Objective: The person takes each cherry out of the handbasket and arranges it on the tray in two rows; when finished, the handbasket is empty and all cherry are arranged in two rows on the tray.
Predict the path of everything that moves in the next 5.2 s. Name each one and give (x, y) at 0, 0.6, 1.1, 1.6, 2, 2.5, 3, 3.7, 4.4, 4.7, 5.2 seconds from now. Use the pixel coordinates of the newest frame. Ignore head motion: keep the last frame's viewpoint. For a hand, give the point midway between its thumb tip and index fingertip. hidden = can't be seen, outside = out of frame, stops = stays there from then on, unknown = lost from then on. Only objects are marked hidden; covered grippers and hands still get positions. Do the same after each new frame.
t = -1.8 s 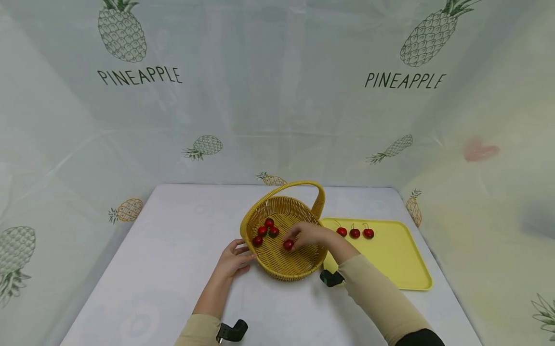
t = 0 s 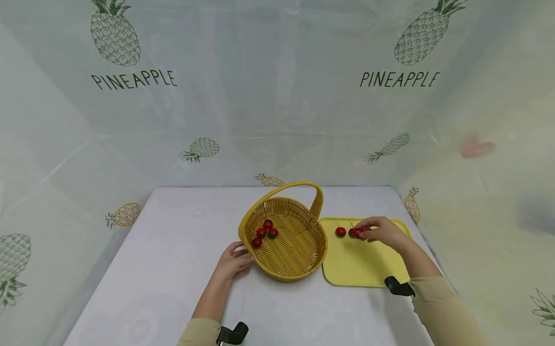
red cherry: (358, 233) (373, 234) (379, 234) stops
right hand: (361, 234) (377, 235) (385, 235) (387, 232) (386, 232) (387, 232) (388, 232) (377, 224) (344, 225) (332, 227) (311, 227)

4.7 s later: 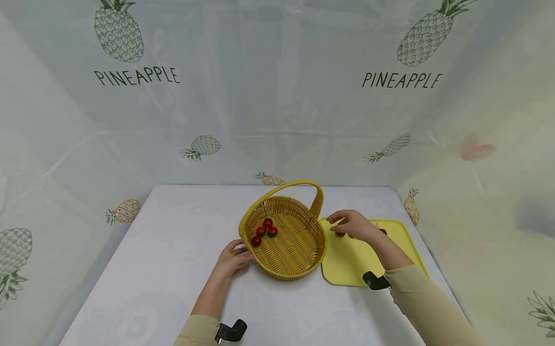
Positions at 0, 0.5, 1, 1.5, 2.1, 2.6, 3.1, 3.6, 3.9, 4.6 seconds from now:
red cherry: (272, 231) (272, 231) (272, 231) (272, 231) (272, 231) (272, 232) (273, 234) (279, 234) (283, 235) (298, 237)
right hand: (332, 226) (311, 226) (293, 231) (283, 232) (275, 235) (273, 236) (274, 238) (279, 238) (283, 238) (297, 239)

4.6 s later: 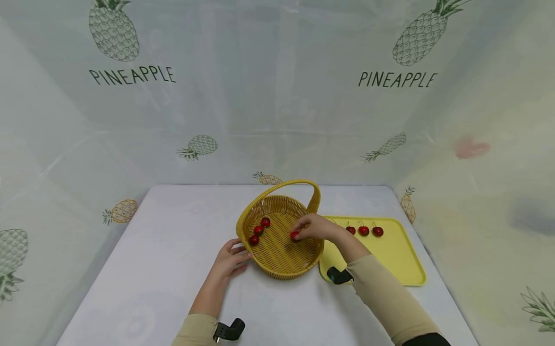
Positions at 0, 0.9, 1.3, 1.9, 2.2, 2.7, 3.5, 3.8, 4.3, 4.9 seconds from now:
red cherry: (295, 235) (323, 238) (335, 240) (339, 247) stops
right hand: (295, 238) (324, 239) (337, 241) (343, 248) stops

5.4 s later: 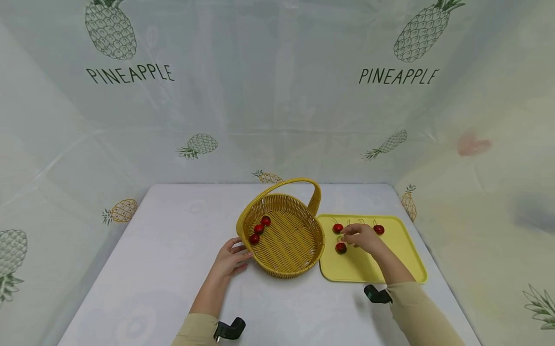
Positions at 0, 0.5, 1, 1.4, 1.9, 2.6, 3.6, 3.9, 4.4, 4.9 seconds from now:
red cherry: (254, 238) (254, 238) (254, 238) (254, 238) (254, 238) (253, 240) (253, 239) (253, 240) (261, 239) (271, 240)
right hand: (346, 239) (321, 234) (297, 237) (280, 238) (266, 239) (257, 241) (253, 244) (253, 244) (261, 243) (271, 244)

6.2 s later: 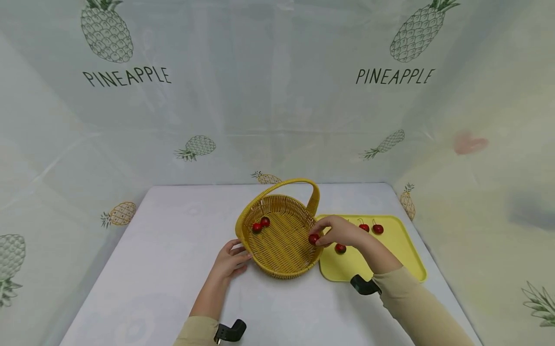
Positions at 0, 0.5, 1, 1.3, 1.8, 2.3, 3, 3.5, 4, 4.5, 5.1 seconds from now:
red cherry: (314, 238) (335, 233) (348, 236) (353, 240) (355, 245) (354, 247) stops
right hand: (315, 243) (336, 236) (350, 241) (355, 244) (359, 248) (358, 251) (358, 251) (359, 250) (349, 239) (319, 237) (289, 236)

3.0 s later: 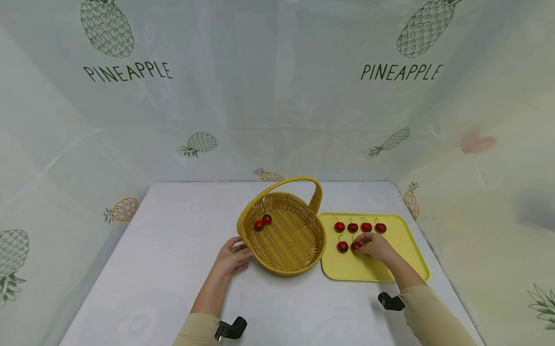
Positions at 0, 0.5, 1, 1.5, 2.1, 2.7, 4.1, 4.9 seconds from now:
right hand: (360, 250) (362, 250) (351, 238) (321, 235) (291, 234) (269, 235) (254, 232) (258, 237)

